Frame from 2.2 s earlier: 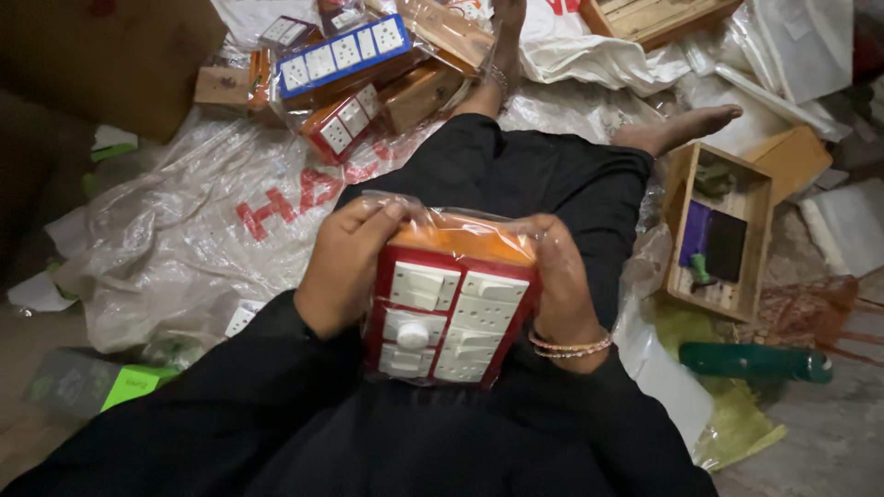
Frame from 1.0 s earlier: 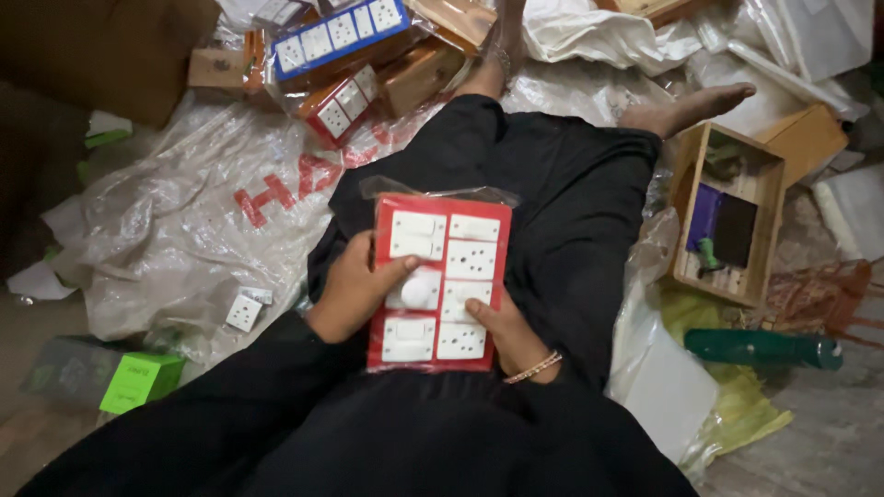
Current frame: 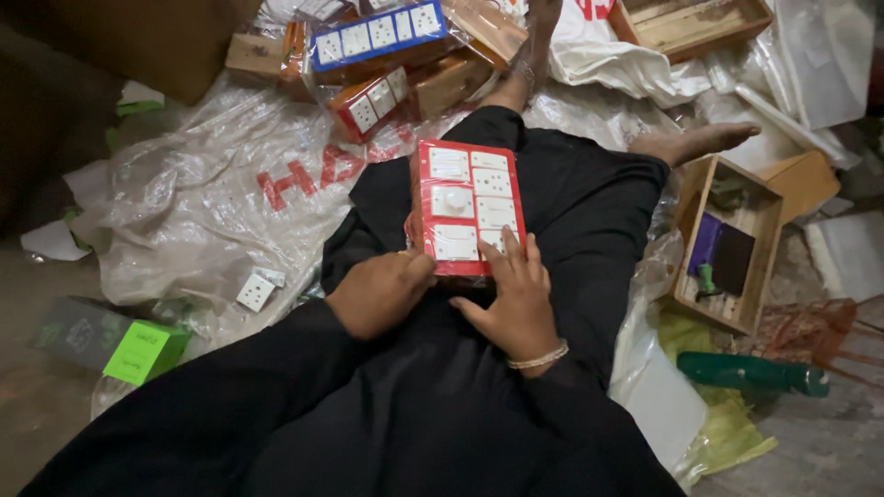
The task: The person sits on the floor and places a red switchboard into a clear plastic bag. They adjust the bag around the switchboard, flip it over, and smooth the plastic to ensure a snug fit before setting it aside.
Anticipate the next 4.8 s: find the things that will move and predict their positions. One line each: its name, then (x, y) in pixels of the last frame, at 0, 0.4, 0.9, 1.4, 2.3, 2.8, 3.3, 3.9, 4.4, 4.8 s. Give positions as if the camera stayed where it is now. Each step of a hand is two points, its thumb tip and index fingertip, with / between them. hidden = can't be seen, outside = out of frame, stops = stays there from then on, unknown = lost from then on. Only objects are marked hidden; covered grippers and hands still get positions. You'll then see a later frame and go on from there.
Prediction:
red switchboard in clear plastic bag: (467, 211) (465, 215) (464, 209) (481, 208) (515, 235) (517, 223) (538, 227) (554, 223) (600, 164) (611, 114)
left hand: (431, 287)/(423, 273) (435, 317)/(437, 309) (449, 320)/(452, 310) (454, 308)/(432, 259) (487, 268)/(479, 265) (507, 281)/(501, 270) (531, 276)/(535, 242) (494, 306)/(493, 290) (488, 301)/(487, 290) (480, 303)/(480, 288)
right hand: (458, 301)/(483, 242) (447, 288)/(444, 238) (449, 276)/(444, 239) (511, 247)/(501, 223) (514, 266)/(533, 238) (518, 258)/(536, 232) (527, 259)/(582, 230) (578, 233)/(609, 227) (620, 202)/(625, 197) (630, 146)/(631, 145)

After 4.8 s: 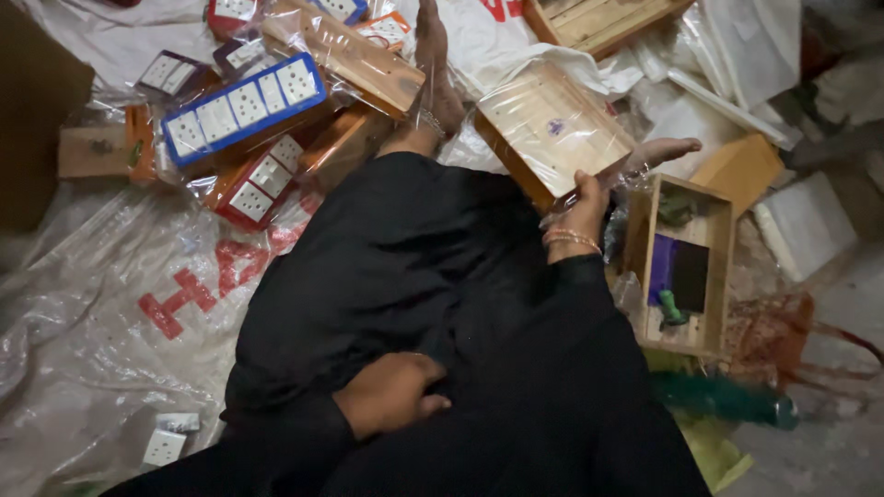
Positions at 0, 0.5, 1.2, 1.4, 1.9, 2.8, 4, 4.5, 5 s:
red switchboard in clear plastic bag: (555, 135) (547, 77) outside hidden hidden hidden hidden outside outside
left hand: (442, 407)/(440, 379) (424, 387)/(432, 377) (433, 373)/(436, 372) (434, 376)/(436, 373) (447, 381)/(439, 377) (361, 299)/(351, 294) (182, 168)/(131, 137) outside outside
right hand: (582, 173)/(583, 167) (588, 115)/(582, 125) (675, 17)/(665, 17) (690, 27)/(683, 17) (460, 315)/(455, 285) (454, 382)/(447, 354) (449, 364)/(455, 330) (454, 342)/(461, 315) (454, 331)/(466, 303)

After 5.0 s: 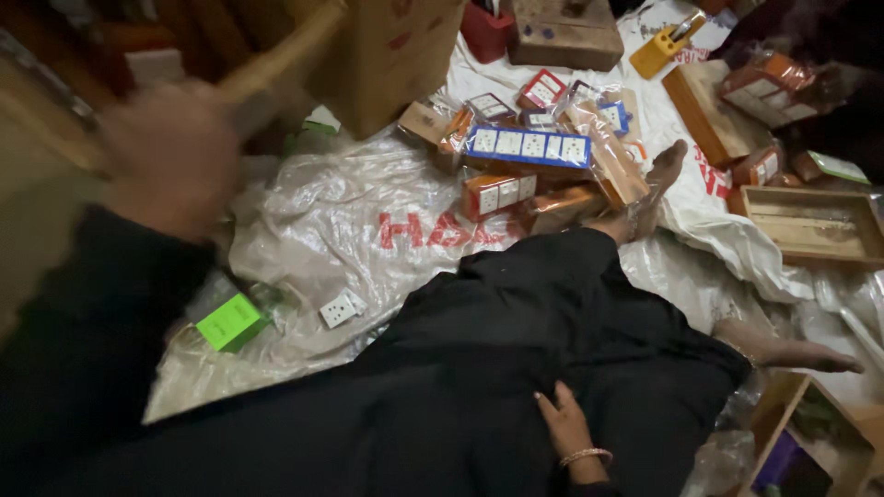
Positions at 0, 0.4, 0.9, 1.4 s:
large open cardboard box: (166, 69) (248, 130) (280, 147) (274, 138)
left hand: (213, 127)/(202, 132) (362, 257)/(359, 252) (430, 353)/(429, 348) (389, 165)/(367, 94)
right hand: (538, 392)/(556, 380) (548, 386)/(558, 372) (545, 386)/(559, 369) (561, 346)/(571, 316)

